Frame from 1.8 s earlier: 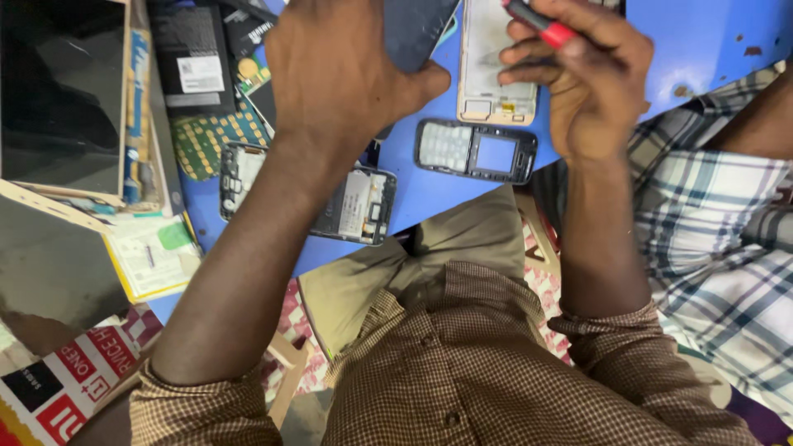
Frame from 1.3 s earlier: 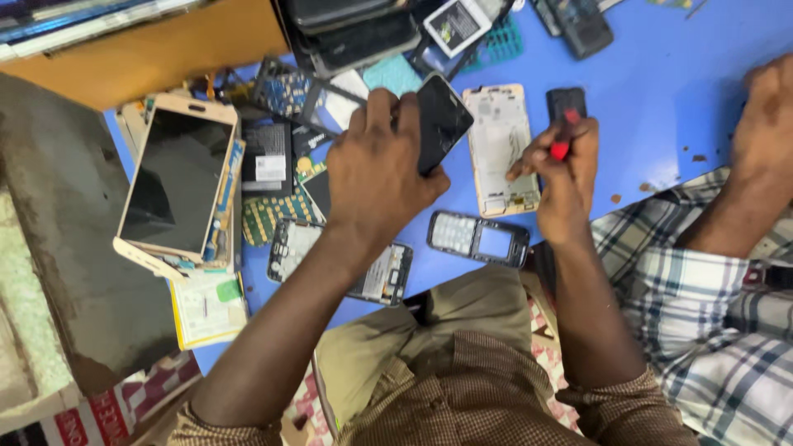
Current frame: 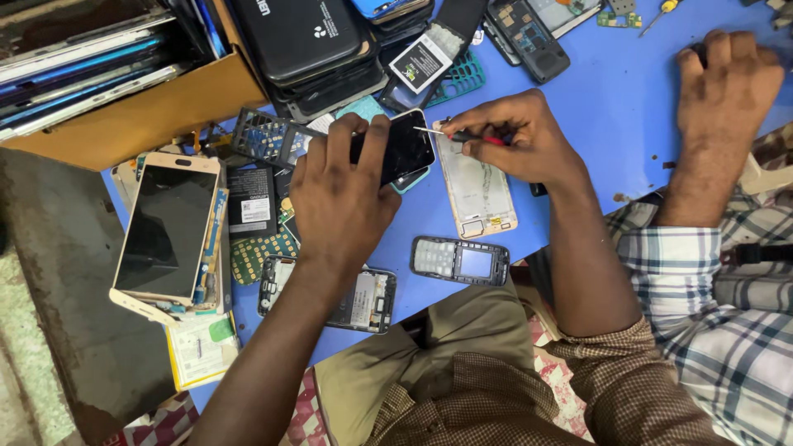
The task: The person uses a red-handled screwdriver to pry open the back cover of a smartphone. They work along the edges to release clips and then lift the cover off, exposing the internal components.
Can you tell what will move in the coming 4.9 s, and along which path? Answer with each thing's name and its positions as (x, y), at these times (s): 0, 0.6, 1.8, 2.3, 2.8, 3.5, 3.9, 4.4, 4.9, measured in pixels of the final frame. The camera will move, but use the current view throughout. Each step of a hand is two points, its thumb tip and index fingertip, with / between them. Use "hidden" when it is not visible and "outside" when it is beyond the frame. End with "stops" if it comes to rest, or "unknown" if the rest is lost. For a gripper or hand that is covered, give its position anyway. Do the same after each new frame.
black-screen smartphone with white frame: (390, 149) (390, 150) (372, 178) (372, 197) (360, 180) (349, 179) (357, 178) (360, 124) (342, 103)
red-handled screwdriver: (483, 138) (491, 132) (461, 151) (452, 153) (507, 123) hidden hidden (461, 107) (384, 89)
opened smartphone chassis: (330, 295) (330, 295) (330, 295) (336, 324) (338, 322) (322, 279) (296, 224) (308, 235) (308, 235)
keypad phone front cover: (460, 260) (460, 260) (460, 260) (460, 260) (460, 260) (460, 260) (460, 236) (468, 250) (468, 250)
left hand: (379, 190)/(383, 119) (378, 188)/(384, 121) (419, 178)/(412, 153) (421, 189)/(413, 157) (430, 191)/(396, 145) (403, 165)/(387, 139) (402, 158)/(390, 149) (339, 85)/(316, 68) (333, 95)/(274, 51)
right hand: (469, 148)/(455, 127) (475, 142)/(459, 120) (457, 159)/(444, 141) (451, 162)/(441, 148) (462, 145)/(471, 122) (381, 328)/(346, 312) (364, 273)/(343, 262) (397, 141)/(413, 76) (368, 149)/(338, 73)

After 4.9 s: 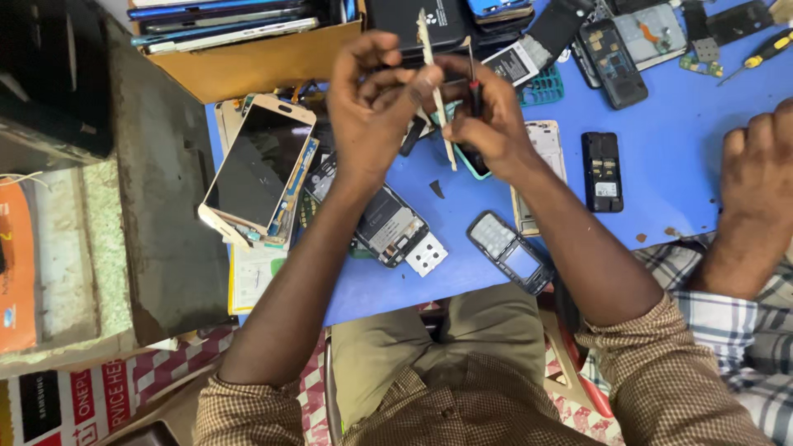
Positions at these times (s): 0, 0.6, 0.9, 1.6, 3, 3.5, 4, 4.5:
black-screen smartphone with white frame: (436, 89) (442, 100) (439, 101) (436, 107) (446, 111) (441, 117) (442, 122) (417, 117)
red-handled screwdriver: (473, 84) (476, 98) (480, 104) (485, 105) (489, 99) (488, 103) (491, 103) hidden
left hand: (432, 80)/(392, 37) (457, 122)/(418, 34) (442, 124)/(418, 32) (441, 119)/(418, 45) (448, 145)/(440, 41) (447, 158)/(436, 55) (444, 168)/(440, 66) (382, 143)/(443, 55)
right hand: (448, 133)/(437, 66) (472, 137)/(441, 75) (460, 145)/(449, 82) (462, 143)/(453, 85) (452, 164)/(467, 104) (453, 175)/(464, 106) (454, 181)/(466, 107) (501, 97)/(464, 69)

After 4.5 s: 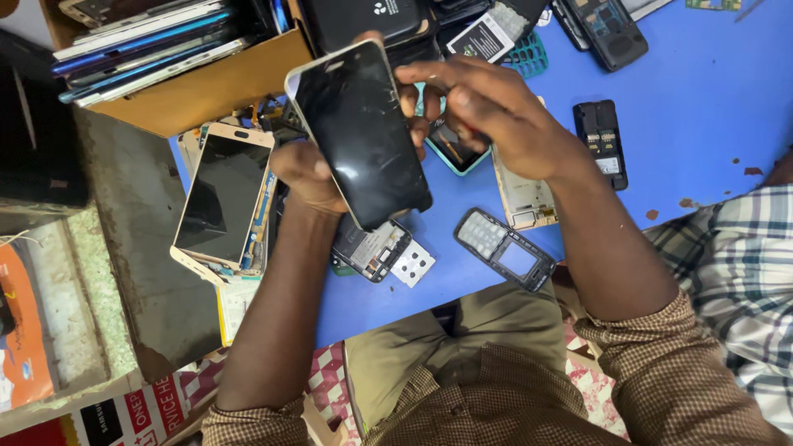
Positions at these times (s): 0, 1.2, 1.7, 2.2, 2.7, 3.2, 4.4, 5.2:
black-screen smartphone with white frame: (359, 134) (350, 115) (353, 116) (359, 116) (360, 115) (385, 141) (393, 147) (393, 149)
red-handled screwdriver: hidden (429, 103) (426, 104) (425, 102) (436, 93) (476, 122) (501, 137) (502, 130)
left hand: (322, 172)/(380, 57) (293, 127)/(373, 95) (300, 123)/(377, 92) (311, 124)/(379, 89) (312, 121)/(387, 65) (328, 70)/(414, 65) (346, 90)/(429, 88) (351, 97)/(427, 88)
right hand: (454, 96)/(408, 68) (434, 115)/(406, 86) (433, 114)/(408, 84) (441, 109)/(410, 86) (441, 101)/(420, 69) (459, 80)/(452, 68) (437, 110)/(451, 107) (434, 101)/(448, 104)

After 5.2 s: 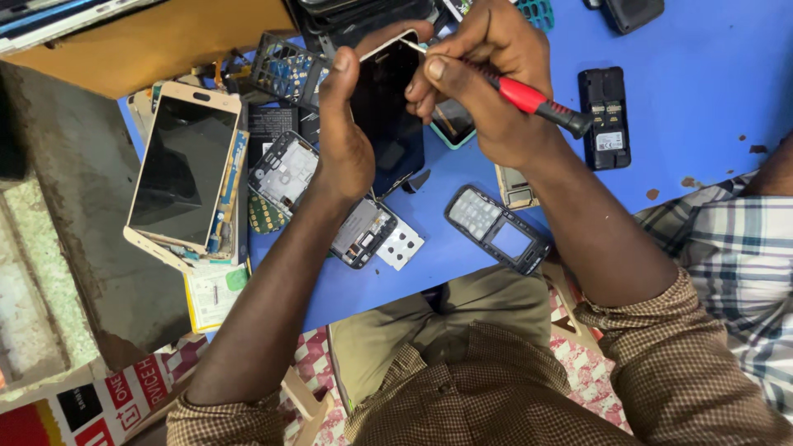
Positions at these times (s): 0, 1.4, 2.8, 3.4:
black-screen smartphone with white frame: (389, 114) (386, 114) (384, 158) outside
red-handled screwdriver: (514, 93) (532, 74) (508, 17) (464, 70)
left hand: (339, 49)/(429, 41) (331, 72)/(414, 37) (428, 202)/(393, 87) outside/(483, 370)
right hand: (437, 57)/(453, 61) (452, 49)/(459, 49) outside (409, 52)/(401, 32)

